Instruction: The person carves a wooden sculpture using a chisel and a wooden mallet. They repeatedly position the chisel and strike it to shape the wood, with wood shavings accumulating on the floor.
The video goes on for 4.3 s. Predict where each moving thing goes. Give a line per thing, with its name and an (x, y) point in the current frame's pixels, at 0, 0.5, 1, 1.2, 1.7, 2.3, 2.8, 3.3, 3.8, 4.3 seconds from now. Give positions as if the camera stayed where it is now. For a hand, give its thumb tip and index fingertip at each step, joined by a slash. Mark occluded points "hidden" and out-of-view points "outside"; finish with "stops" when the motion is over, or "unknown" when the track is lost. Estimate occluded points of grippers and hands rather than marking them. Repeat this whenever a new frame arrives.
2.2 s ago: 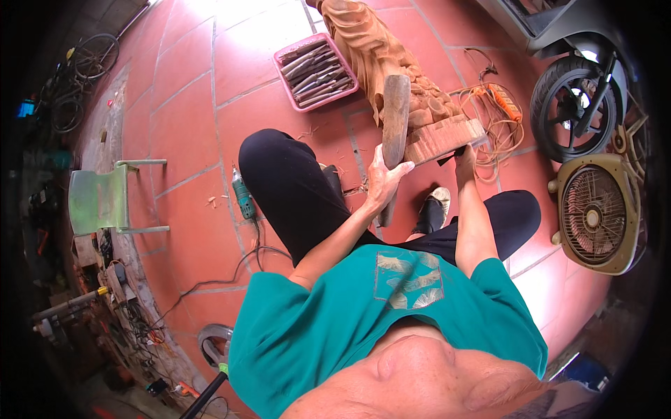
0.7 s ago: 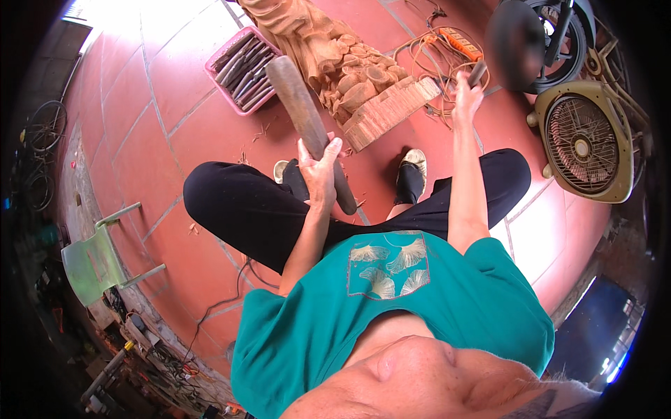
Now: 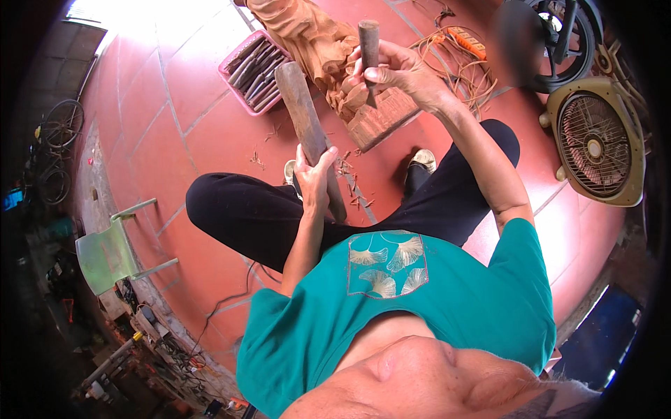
wooden mallet: (312, 139) (307, 142) (300, 136) (264, 134) (307, 142) (278, 141) (224, 158) (264, 142) (300, 143) (248, 142)
wooden-handled chisel: (370, 61) (349, 74) (354, 88) (351, 92) (352, 100) (350, 94) (351, 98) (350, 101) (352, 97) (362, 101)
left hand: (333, 148)/(322, 143) (327, 151)/(317, 147) (321, 150)/(310, 146) (296, 153)/(275, 136) (329, 178)/(296, 130) (310, 171)/(277, 135) (289, 192)/(249, 158) (305, 179)/(259, 139) (320, 174)/(287, 135) (312, 184)/(263, 148)
right hand: (366, 72)/(352, 57) (350, 94)/(341, 76) (352, 110)/(343, 92) (351, 115)/(341, 95) (349, 123)/(335, 102) (351, 118)/(337, 96) (354, 122)/(338, 100) (352, 124)/(340, 106) (353, 119)/(344, 104) (366, 119)/(358, 109)

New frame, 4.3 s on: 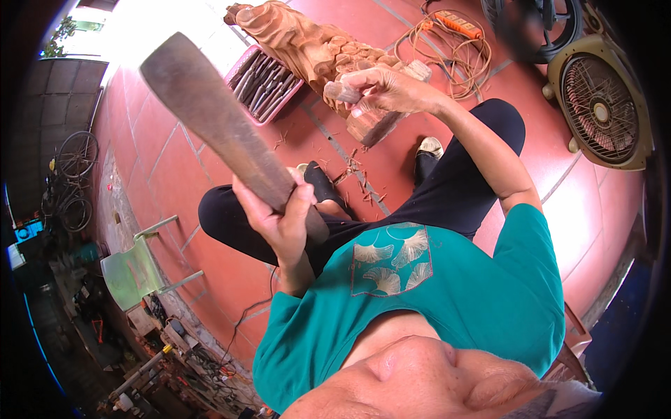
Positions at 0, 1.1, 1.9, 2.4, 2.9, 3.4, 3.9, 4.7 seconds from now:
wooden mallet: (241, 147) (260, 141) (231, 147) (236, 141) (305, 140) (301, 141) (308, 148) (256, 100)
wooden-handled chisel: (348, 95) (350, 98) (349, 102) (352, 104) (351, 110) (348, 109) (353, 101) (386, 67)
left hand: (303, 178)/(256, 151) (305, 176)/(255, 142) (295, 183)/(252, 153) (299, 179)/(259, 151) (326, 176)/(283, 137) (327, 178)/(278, 139) (332, 176)/(289, 138) (263, 102)/(267, 86)
right hand: (355, 112)/(346, 104) (358, 116)/(344, 105) (358, 119)/(353, 115) (360, 122)/(354, 117) (359, 123)/(346, 119) (358, 124)/(347, 117) (360, 119)/(349, 108) (380, 82)/(373, 68)

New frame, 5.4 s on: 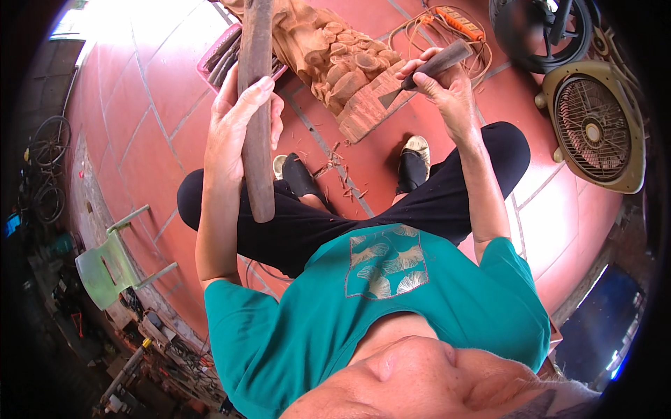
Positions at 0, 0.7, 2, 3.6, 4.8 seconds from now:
wooden mallet: (255, 89) (269, 91) (248, 83) (307, 62) (238, 37)
wooden-handled chisel: (425, 71) (416, 73) (359, 42) (359, 65) (355, 58)
left hand: (268, 78)/(269, 64) (280, 74)/(279, 58) (259, 78)/(256, 55) (323, 98)/(301, 33) (272, 66)/(248, 32)
right hand: (415, 73)/(419, 56) (405, 74)/(407, 63) (354, 58)/(341, 35) (352, 71)/(342, 52) (353, 74)/(342, 60)

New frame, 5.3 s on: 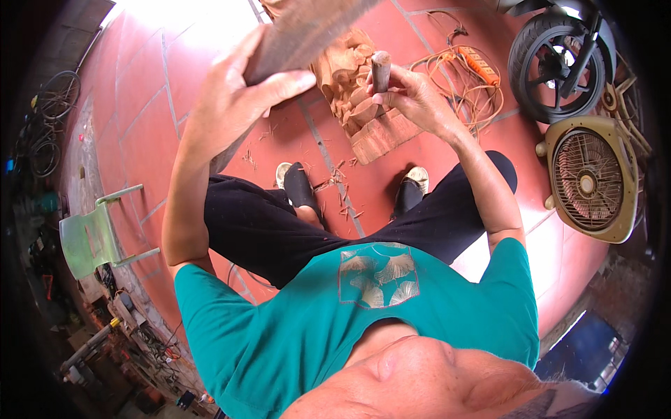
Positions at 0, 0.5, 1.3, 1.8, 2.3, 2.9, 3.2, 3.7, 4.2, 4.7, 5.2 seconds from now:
wooden mallet: (285, 47) (305, 62) (300, 54) (285, 47) (285, 43) (288, 53) (278, 52) (286, 52) (297, 57) (263, 49) (260, 64)
wooden-handled chisel: (381, 81) (404, 66) (382, 82) (387, 80) (388, 80) (394, 62) (371, 63) (368, 67) (362, 67) (350, 73) (350, 73)
left hand: (313, 80)/(295, 48) (318, 90)/(291, 57) (319, 84)/(296, 48) (329, 70)/(305, 23) (326, 66)/(303, 19) (315, 73)/(297, 37) (303, 62)/(288, 36) (318, 77)/(297, 41) (315, 74)/(293, 44) (293, 56)/(279, 29) (295, 71)/(274, 51)
right hand: (373, 98)/(367, 80) (395, 81)/(389, 64) (377, 97)/(370, 81) (380, 96)/(374, 80) (380, 97)/(374, 83) (383, 76)/(378, 61) (364, 76)/(359, 61) (361, 80)/(358, 68) (356, 81)/(354, 66) (344, 89)/(345, 71) (345, 88)/(349, 71)

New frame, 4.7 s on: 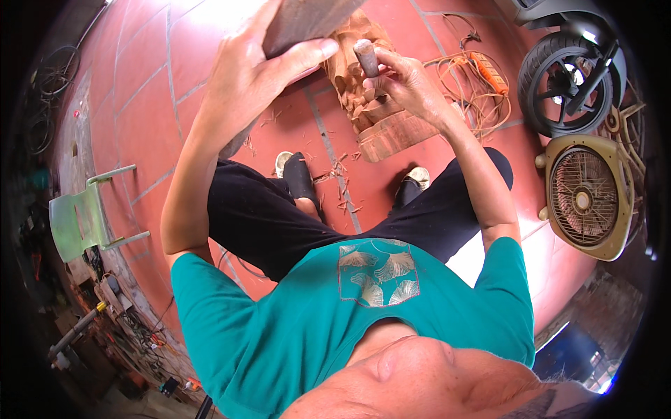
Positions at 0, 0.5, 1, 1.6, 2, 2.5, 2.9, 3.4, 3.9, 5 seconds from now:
wooden mallet: (291, 31) (286, 47) (280, 55) (278, 72) (286, 78) (272, 89) (289, 102) (276, 100) (286, 94) (279, 99)
wooden-handled chisel: (370, 67) (370, 68) (357, 73) (353, 75) (366, 60) (345, 73) (341, 79) (343, 76) (338, 76) (349, 67)
left hand: (325, 43)/(310, 13) (324, 59)/(301, 35) (306, 64)/(293, 35) (300, 83)/(285, 67) (299, 97)/(288, 79) (288, 108)/(278, 97) (303, 122)/(289, 111) (292, 116)/(286, 110) (306, 115)/(296, 99) (295, 120)/(288, 117)
right hand: (363, 83)/(366, 64) (363, 82)/(369, 65) (355, 88)/(353, 67) (350, 91)/(347, 70) (361, 77)/(359, 59) (346, 88)/(340, 67) (343, 93)/(338, 74) (346, 89)/(344, 71) (346, 92)/(339, 73) (347, 83)/(343, 64)

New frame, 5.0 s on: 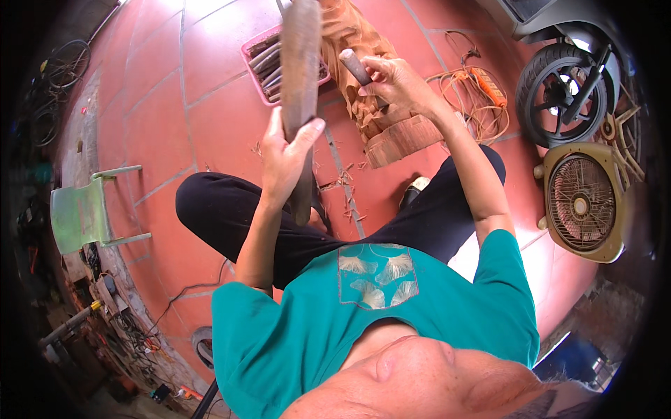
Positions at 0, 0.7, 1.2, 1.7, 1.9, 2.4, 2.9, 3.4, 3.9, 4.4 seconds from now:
wooden mallet: (299, 100) (303, 106) (277, 108) (298, 111) (282, 111) (282, 122) (289, 107) (296, 99) (303, 97) (338, 84)
wooden-handled chisel: (362, 75) (370, 66) (336, 90) (338, 90) (335, 92) (354, 74) (360, 75) (358, 79) (384, 67) (378, 76)
left hand: (313, 120)/(306, 117) (322, 124)/(311, 117) (297, 116)/(290, 114) (317, 129)/(302, 123) (300, 126)/(292, 125) (301, 129)/(295, 127) (317, 124)/(305, 115) (327, 122)/(308, 112) (321, 119)/(311, 105) (355, 105)/(332, 76)
right hand: (359, 91)/(356, 73) (366, 84)/(365, 65) (348, 103)/(336, 86) (347, 102)/(335, 85) (347, 103)/(335, 87) (359, 86)/(348, 69) (362, 87)/(355, 70) (363, 94)/(352, 74) (381, 79)/(376, 59) (381, 87)/(374, 68)

